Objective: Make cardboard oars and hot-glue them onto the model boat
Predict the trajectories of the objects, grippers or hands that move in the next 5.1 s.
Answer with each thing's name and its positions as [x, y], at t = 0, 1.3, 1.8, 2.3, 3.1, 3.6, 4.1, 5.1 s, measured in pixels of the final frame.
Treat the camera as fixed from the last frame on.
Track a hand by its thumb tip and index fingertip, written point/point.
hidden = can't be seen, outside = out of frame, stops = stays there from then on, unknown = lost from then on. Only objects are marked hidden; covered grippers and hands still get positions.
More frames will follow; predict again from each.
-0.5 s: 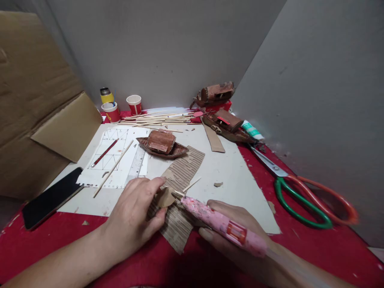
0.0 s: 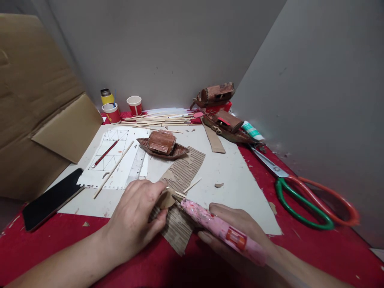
pink hot glue gun: [221, 227] [228, 217] [238, 201] [247, 186] [263, 178] [268, 171] [262, 170] [275, 164]
long translucent glue stick: [291, 274] [304, 260] [302, 252] [300, 245] [303, 233] [282, 264] [275, 267] outside
small oval cardboard piece: [167, 200] [160, 194] stops
left hand: [164, 208]/[167, 185] [154, 203]/[158, 178] unknown
right hand: [200, 228]/[218, 237] [205, 217]/[199, 226] unknown

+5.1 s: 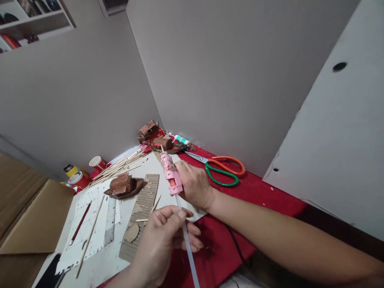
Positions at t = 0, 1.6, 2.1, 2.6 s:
pink hot glue gun: [171, 174] [154, 219] [150, 222] [158, 229]
long translucent glue stick: [188, 244] [188, 211] [174, 213] [178, 227]
small oval cardboard piece: [132, 232] [132, 232] [130, 236] [125, 237]
left hand: [185, 205]/[192, 214] [132, 246]/[124, 218] [133, 242]/[127, 215] [133, 245]/[125, 219]
right hand: [171, 175]/[174, 176] [145, 232]/[139, 227] [143, 236]/[135, 229] [153, 242]/[158, 248]

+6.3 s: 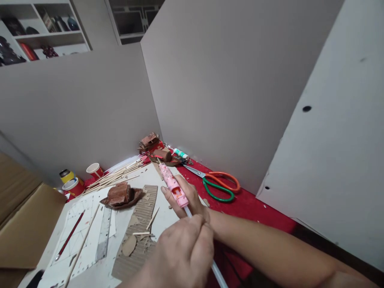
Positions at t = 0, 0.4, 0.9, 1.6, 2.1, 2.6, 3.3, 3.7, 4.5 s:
pink hot glue gun: [174, 186] [175, 181] [170, 186] [169, 182] [171, 178] [171, 174] [159, 216] [160, 225] [152, 233]
long translucent glue stick: [210, 258] [202, 254] [195, 257] [188, 257] [185, 259] [188, 250] [207, 216] [200, 205] [181, 217]
left hand: [204, 250]/[211, 230] [175, 202]/[181, 209] [173, 197]/[188, 214] [167, 193]/[186, 208] [186, 212]/[189, 224] [187, 205]/[191, 213] [118, 257]/[115, 243] [132, 258]/[129, 236] [132, 258]/[128, 233]
right hand: [163, 190]/[166, 188] [173, 183]/[177, 186] [172, 183]/[173, 188] [171, 181]/[172, 185] [171, 182]/[171, 179] [172, 180]/[173, 183] [149, 228]/[139, 218] [152, 235]/[171, 254] [143, 244]/[140, 243]

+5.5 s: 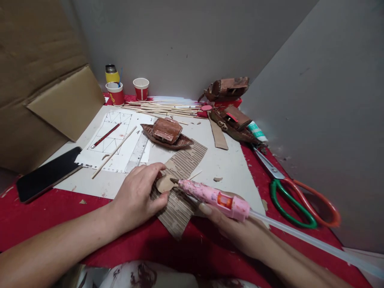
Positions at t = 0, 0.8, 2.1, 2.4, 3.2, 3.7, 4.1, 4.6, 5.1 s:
pink hot glue gun: [214, 199] [213, 204] [243, 190] [240, 188] [205, 217] [221, 223] [227, 223] [213, 195] [211, 195]
long translucent glue stick: [315, 242] [282, 245] [378, 221] [318, 188] outside hidden hidden [367, 235] [320, 226]
left hand: [164, 189]/[167, 171] [163, 190]/[166, 174] [168, 193]/[164, 177] [160, 174]/[160, 172] [341, 243]/[301, 203] [340, 236]/[341, 244] [380, 237]/[354, 221] [165, 190]/[160, 185] [163, 188]/[160, 184]
right hand: [198, 204]/[182, 185] [196, 213]/[185, 199] [234, 204]/[218, 204] [246, 199]/[240, 215] [212, 242]/[207, 240] [223, 249]/[194, 225] [219, 239]/[193, 208] [198, 203]/[183, 193] [196, 203]/[182, 187]

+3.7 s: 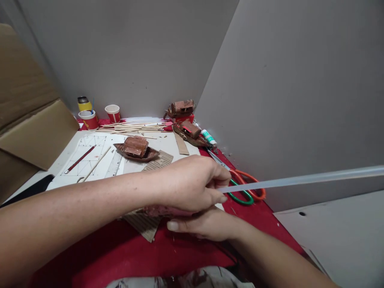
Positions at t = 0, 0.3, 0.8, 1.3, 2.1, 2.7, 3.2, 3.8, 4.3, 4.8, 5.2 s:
pink hot glue gun: [168, 212] [176, 212] [169, 194] [169, 194] [172, 204] [174, 206] [175, 210] [176, 208] [175, 207] [176, 213] [177, 215]
long translucent glue stick: [300, 180] [271, 155] [236, 195] [222, 197] [219, 220] [213, 223] [213, 227] [212, 225] [209, 223] [209, 230] [210, 232]
left hand: [221, 198]/[216, 202] [225, 192]/[220, 187] [136, 200]/[132, 196] [135, 199]/[133, 195] [138, 196]/[135, 192] [137, 198]/[135, 194] [137, 199]/[135, 195] [137, 197]/[134, 194] [137, 196]/[133, 193] [136, 198]/[134, 194] [137, 200]/[134, 195]
right hand: [166, 228]/[152, 219] [169, 225]/[155, 208] [157, 202]/[149, 198] [157, 203]/[150, 193] [160, 213]/[173, 216] [161, 214]/[172, 218] [162, 215]/[172, 220] [163, 213]/[175, 219] [160, 214]/[173, 218] [162, 218]/[166, 220] [162, 219]/[169, 221]

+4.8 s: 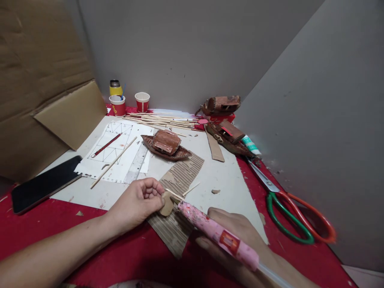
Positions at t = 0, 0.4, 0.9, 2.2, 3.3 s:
pink hot glue gun: [217, 233] [217, 235] [216, 235] [231, 206] [225, 217]
long translucent glue stick: [275, 277] [274, 279] [271, 279] [324, 220] [319, 234]
right hand: [197, 234]/[201, 236] [196, 234]/[203, 238] [195, 233]/[203, 237] [227, 208]/[223, 232] [215, 220]/[234, 245]

